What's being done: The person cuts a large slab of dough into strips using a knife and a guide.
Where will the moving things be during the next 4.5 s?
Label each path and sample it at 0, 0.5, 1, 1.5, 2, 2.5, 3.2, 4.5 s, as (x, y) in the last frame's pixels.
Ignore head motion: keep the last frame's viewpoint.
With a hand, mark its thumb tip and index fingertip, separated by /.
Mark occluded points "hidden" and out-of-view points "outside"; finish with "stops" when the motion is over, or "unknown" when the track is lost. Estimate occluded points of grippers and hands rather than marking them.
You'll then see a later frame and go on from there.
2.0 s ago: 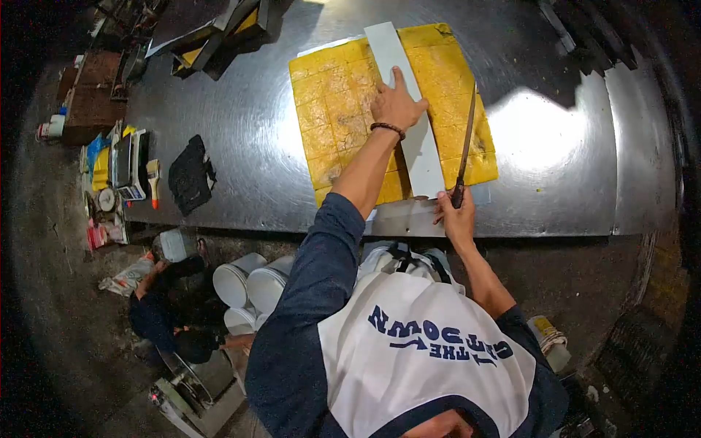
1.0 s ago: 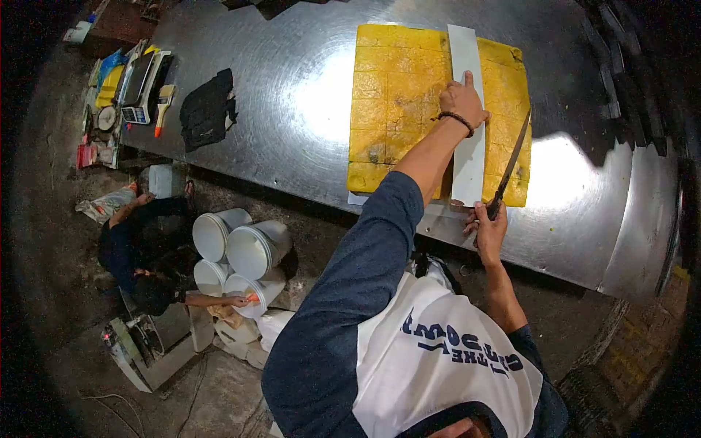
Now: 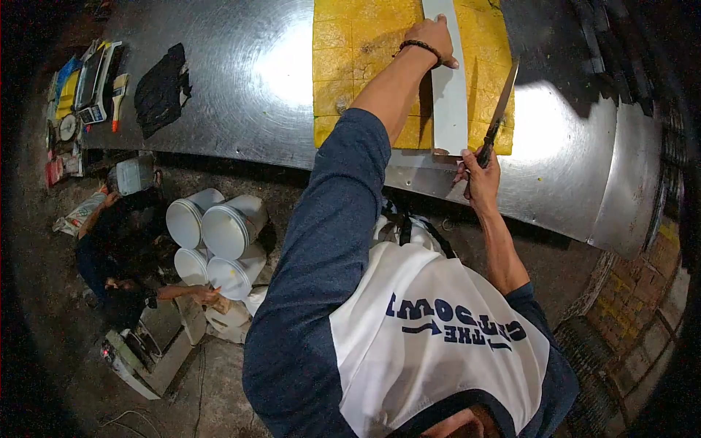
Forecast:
long black-handled knife: (496, 118) (488, 115) (468, 16) (467, 4) (469, 7) (470, 16) (474, 46) (477, 127)
left hand: (456, 64)/(437, 22) (450, 74)/(440, 23) (436, 52)/(442, 17) (440, 56)/(446, 15) (445, 60)/(445, 16) (446, 63)/(443, 15) (444, 67)/(448, 14) (452, 77)/(450, 21)
right hand: (465, 150)/(472, 153) (470, 146)/(478, 150) (466, 33)/(469, 22) (466, 22)/(463, 14) (468, 25)/(467, 18) (469, 32)/(465, 32) (476, 58)/(470, 55) (472, 157)/(471, 146)

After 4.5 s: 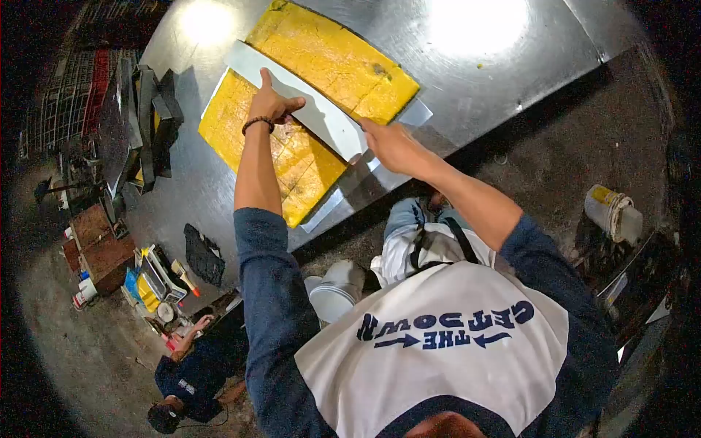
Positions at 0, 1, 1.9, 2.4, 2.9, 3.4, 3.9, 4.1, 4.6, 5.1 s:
long black-handled knife: (350, 114) (395, 152) (351, 92) (380, 56) (377, 60) (376, 58) (376, 58) stops
flat white cutting guide: (298, 99) (302, 102) (290, 96) (312, 66) (311, 68) (311, 66) (311, 65) (313, 67) (321, 64) (326, 64)
left hand: (304, 103)/(263, 72) (304, 101)/(262, 71) (294, 75)/(252, 69) (316, 48)/(271, 44) (316, 48)/(270, 46) (317, 50)/(272, 47) (319, 49)/(272, 47) (318, 48)/(273, 45) (323, 54)/(276, 43) (324, 56)/(276, 43)
right hand: (371, 139)/(367, 129) (413, 180)/(406, 161) (359, 144)/(371, 141) (384, 108)/(397, 108) stops

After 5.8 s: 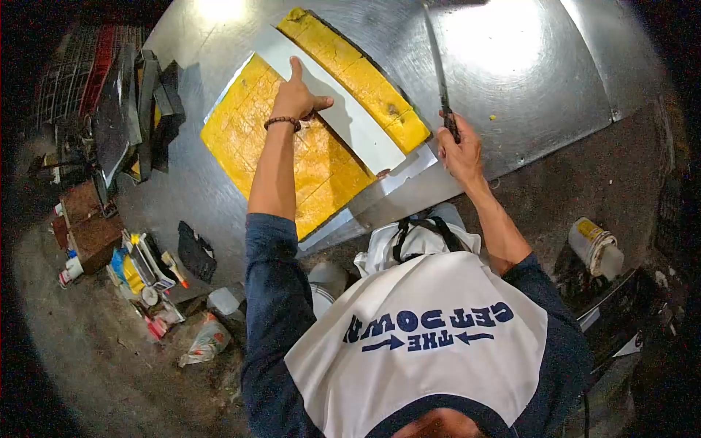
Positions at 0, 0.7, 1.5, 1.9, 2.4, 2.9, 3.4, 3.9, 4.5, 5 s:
long black-handled knife: (440, 77) (295, 44) (288, 41) (297, 45) (309, 52) (346, 86) (365, 105) (402, 143) (433, 182) (438, 185)
left hand: (332, 103)/(290, 62) (311, 92)/(290, 59) (313, 90)/(290, 58) (311, 93)/(290, 59) (321, 103)/(289, 59) (331, 104)/(288, 60) stops
right hand: (440, 129)/(440, 117) (313, 65)/(311, 51) (307, 59)/(308, 54) (314, 64)/(317, 62) (330, 76)/(329, 72) (360, 106)/(359, 99) (385, 132)/(380, 118) (412, 162)/(406, 145) (440, 201)/(435, 182) (446, 215)/(443, 194)

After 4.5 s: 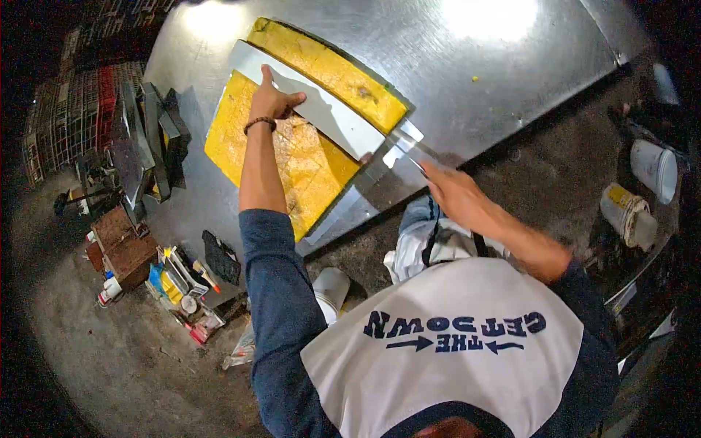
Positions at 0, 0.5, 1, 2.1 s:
long black-handled knife: (412, 159) (421, 161) (480, 218) (237, 246)
flat white cutting guide: (309, 96) (308, 99) (296, 105) (213, 246)
left hand: (305, 98)/(262, 68) (304, 97)/(264, 69) (300, 91)/(252, 90) (238, 263)/(223, 264)
right hand: (427, 178)/(420, 159) (440, 193)/(433, 170) (486, 224)/(484, 198) (248, 115)/(237, 108)

